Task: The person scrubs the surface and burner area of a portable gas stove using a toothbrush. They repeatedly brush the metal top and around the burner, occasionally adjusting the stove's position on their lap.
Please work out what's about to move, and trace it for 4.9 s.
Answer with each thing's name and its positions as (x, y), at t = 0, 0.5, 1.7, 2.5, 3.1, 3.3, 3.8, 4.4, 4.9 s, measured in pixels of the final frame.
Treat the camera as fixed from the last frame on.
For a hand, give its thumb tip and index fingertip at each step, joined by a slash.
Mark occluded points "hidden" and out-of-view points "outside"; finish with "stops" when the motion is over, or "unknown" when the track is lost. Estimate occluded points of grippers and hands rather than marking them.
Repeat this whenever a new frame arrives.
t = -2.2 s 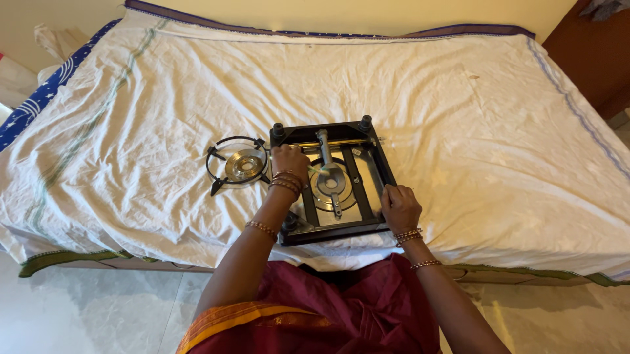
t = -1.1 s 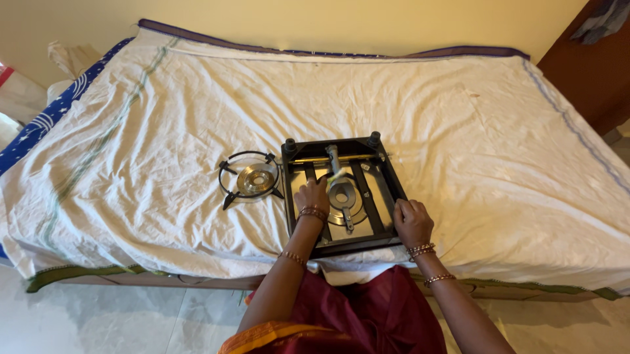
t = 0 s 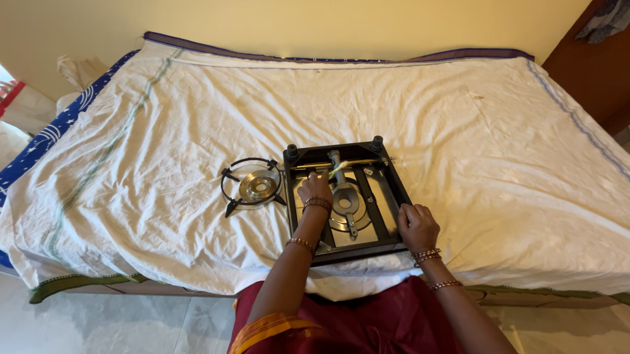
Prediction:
green and white toothbrush: (332, 173) (332, 179) (324, 188) (335, 187) (315, 189) (325, 180) (325, 179) (313, 189) (312, 187)
left hand: (325, 187)/(326, 175) (323, 191)/(327, 183) (321, 213)/(317, 195) (314, 219)/(303, 199) (308, 215)/(291, 199) (306, 215)/(289, 199) stops
right hand: (403, 208)/(403, 208) (403, 209)/(403, 208) (405, 210)/(404, 209) (326, 204)/(319, 208) (322, 199)/(320, 182) (326, 194)/(327, 182) (322, 191)/(323, 180) (313, 184)/(306, 184) (315, 184)/(310, 182)

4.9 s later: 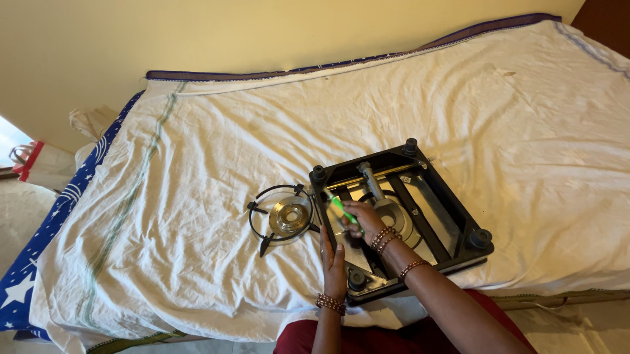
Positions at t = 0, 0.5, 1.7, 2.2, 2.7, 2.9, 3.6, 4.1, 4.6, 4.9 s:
green and white toothbrush: (344, 209) (343, 212) (345, 209) (346, 211) (359, 252) (372, 272) (401, 294) (393, 295) (442, 289) (446, 288)
left hand: (340, 244)/(322, 226) (340, 244)/(322, 226) (340, 245)/(322, 227) (339, 243)/(321, 226) (328, 245)/(323, 226) (326, 248)/(323, 226) (327, 260)/(324, 237) (326, 263)/(323, 238) (326, 261)/(328, 239) (326, 265)/(328, 241)
right hand: (346, 207)/(340, 204) (345, 208)/(338, 205) (344, 207)/(338, 202) (346, 210)/(340, 206) (369, 258)/(359, 253) (386, 279)/(373, 269) (425, 327)/(406, 298) (426, 335)/(405, 303) (466, 337)/(451, 296) (474, 338)/(460, 294)

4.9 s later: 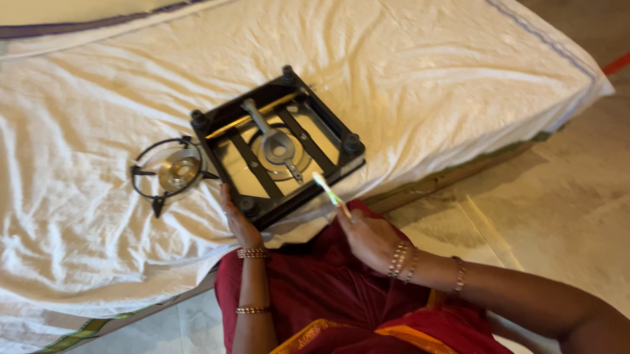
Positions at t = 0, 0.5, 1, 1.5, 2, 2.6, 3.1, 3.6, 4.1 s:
green and white toothbrush: (334, 198) (332, 201) (360, 175) (348, 180) (277, 208) (264, 199) (241, 171) (218, 141) (230, 157)
left hand: (223, 207)/(225, 185) (224, 207)/(222, 187) (242, 210)/(215, 196) (265, 208)/(221, 201) (247, 218)/(226, 201) (234, 211)/(220, 190) (227, 199)/(213, 177) (226, 194)/(213, 174) (226, 193)/(210, 175)
right hand: (358, 231)/(344, 200) (361, 229)/(347, 202) (377, 205)/(370, 171) (366, 210)/(353, 177) (306, 236)/(287, 206) (295, 205)/(268, 194) (268, 183)/(247, 168) (237, 154)/(222, 138) (250, 169)/(233, 155)

